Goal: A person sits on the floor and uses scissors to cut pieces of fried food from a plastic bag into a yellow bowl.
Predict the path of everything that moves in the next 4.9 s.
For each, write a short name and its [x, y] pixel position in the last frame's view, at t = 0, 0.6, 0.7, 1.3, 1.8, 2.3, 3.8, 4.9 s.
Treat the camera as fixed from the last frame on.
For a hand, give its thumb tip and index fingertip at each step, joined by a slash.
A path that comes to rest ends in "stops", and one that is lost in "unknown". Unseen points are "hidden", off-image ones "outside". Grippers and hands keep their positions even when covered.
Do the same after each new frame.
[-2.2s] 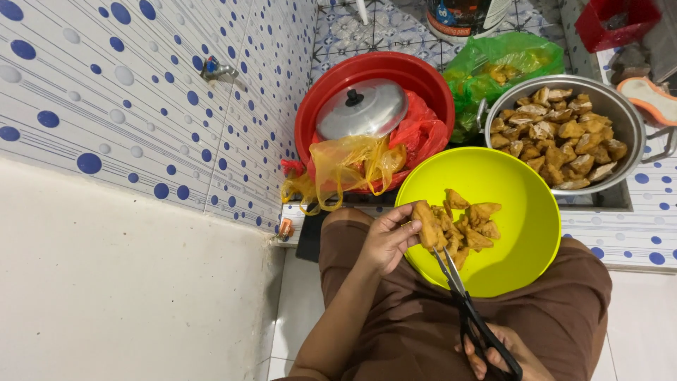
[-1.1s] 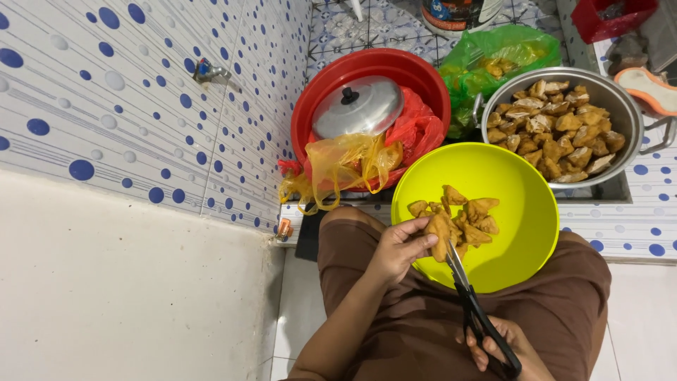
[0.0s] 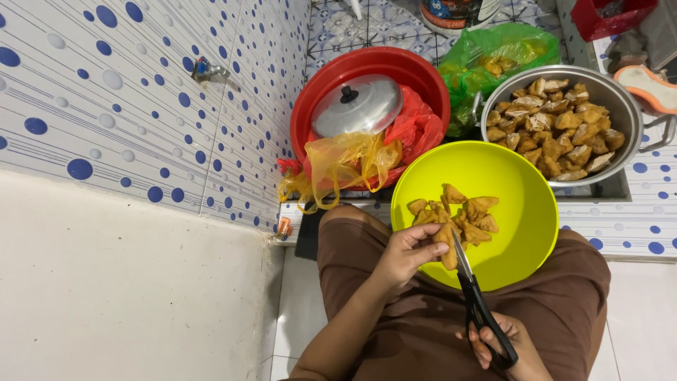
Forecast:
black-handled scissors: [471, 289] [477, 285] [477, 285] [470, 282] [468, 280] [466, 280] [466, 273] [480, 275]
fried tofu piece: [446, 244] [424, 232] [424, 232] hidden hidden hidden hidden hidden
left hand: [445, 248]/[447, 229] [378, 218]/[377, 202] [342, 218]/[341, 206] [323, 248]/[314, 235] [326, 239]/[298, 223] [331, 231]/[298, 215] [302, 167]/[297, 159] [355, 160]/[362, 150]
right hand: [479, 327]/[473, 336] [500, 319]/[476, 332] [498, 314]/[476, 330] [493, 311]/[474, 329] [490, 310]/[472, 328] [486, 309]/[471, 329] [486, 303]/[467, 319] [497, 307]/[476, 321]

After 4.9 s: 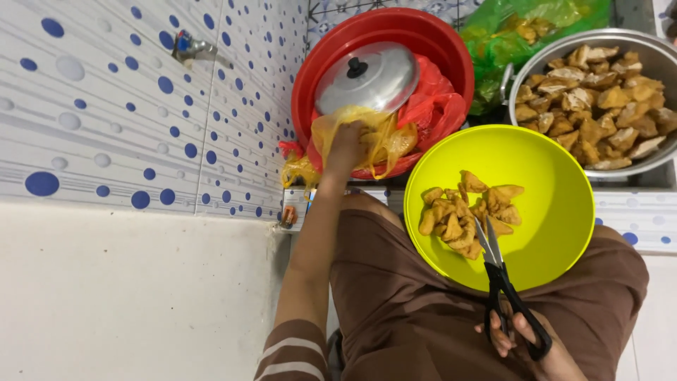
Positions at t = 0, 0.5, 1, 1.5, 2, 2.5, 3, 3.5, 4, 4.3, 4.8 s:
black-handled scissors: [498, 277] [501, 287] [512, 290] [504, 311] [514, 316] [501, 318] [499, 318] [495, 315] [500, 314] stops
fried tofu piece: hidden hidden [365, 137] [440, 206] [466, 242] [448, 219] [452, 228] [454, 227] [465, 241] [466, 242] [462, 250]
left hand: [362, 144]/[370, 133] [369, 146]/[376, 131] [363, 148]/[363, 137] [429, 212]/[437, 193] [458, 252]/[461, 229] [442, 230]/[440, 208] [448, 242]/[449, 216] [449, 241]/[449, 215] [460, 253]/[461, 230] [461, 255]/[462, 230] [461, 260]/[467, 233]
right hand: [517, 315]/[491, 326] [516, 320]/[493, 330] [527, 327]/[502, 336] [536, 370]/[498, 360] [538, 366]/[499, 358] [529, 377]/[498, 369] [519, 365]/[501, 370] [505, 358]/[495, 363] [501, 354]/[504, 365] [514, 361]/[499, 364] [509, 349]/[504, 361]

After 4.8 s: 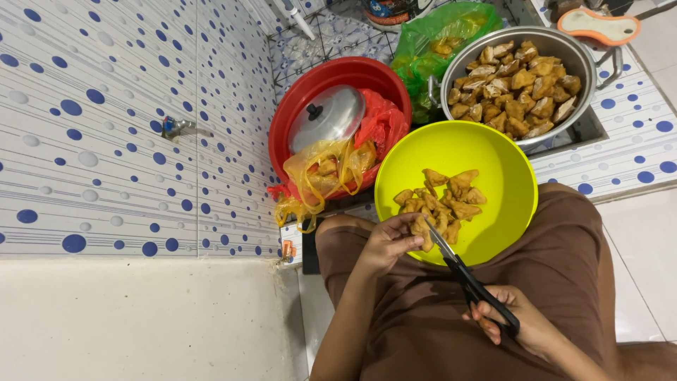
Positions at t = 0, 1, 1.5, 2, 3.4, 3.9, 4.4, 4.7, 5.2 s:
black-handled scissors: [463, 274] [473, 257] [466, 257] [457, 257] [456, 279] [458, 278] [460, 275] stops
fried tofu piece: hidden hidden hidden [348, 187] [412, 218] [411, 216] [419, 225] [418, 225] [419, 234]
left hand: [420, 239]/[422, 217] [321, 174]/[319, 183] [326, 165]/[320, 162] [345, 189]/[348, 187] [410, 224]/[404, 212] [405, 221]/[399, 209] [421, 231]/[417, 225] [418, 231]/[415, 224] [418, 237]/[419, 226]
right hand: [474, 303]/[477, 317] [495, 281]/[479, 300] unknown

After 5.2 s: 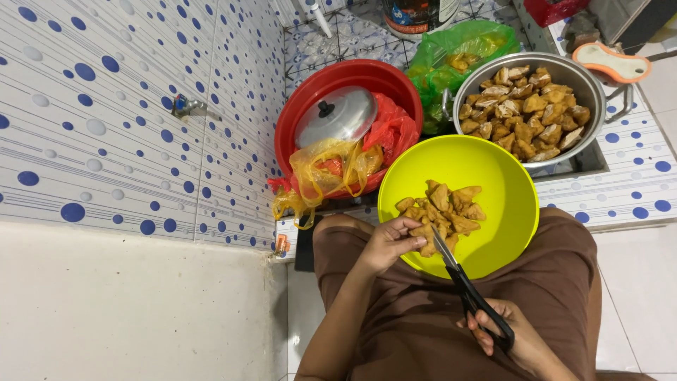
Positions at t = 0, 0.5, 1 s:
black-handled scissors: [461, 280] [464, 277] [480, 265]
fried tofu piece: [424, 238] [414, 225] hidden
left hand: [423, 242]/[425, 231] [409, 228]/[410, 219] [425, 234]/[429, 224]
right hand: [474, 309]/[472, 326] [470, 310]/[480, 324] [482, 297]/[494, 313]

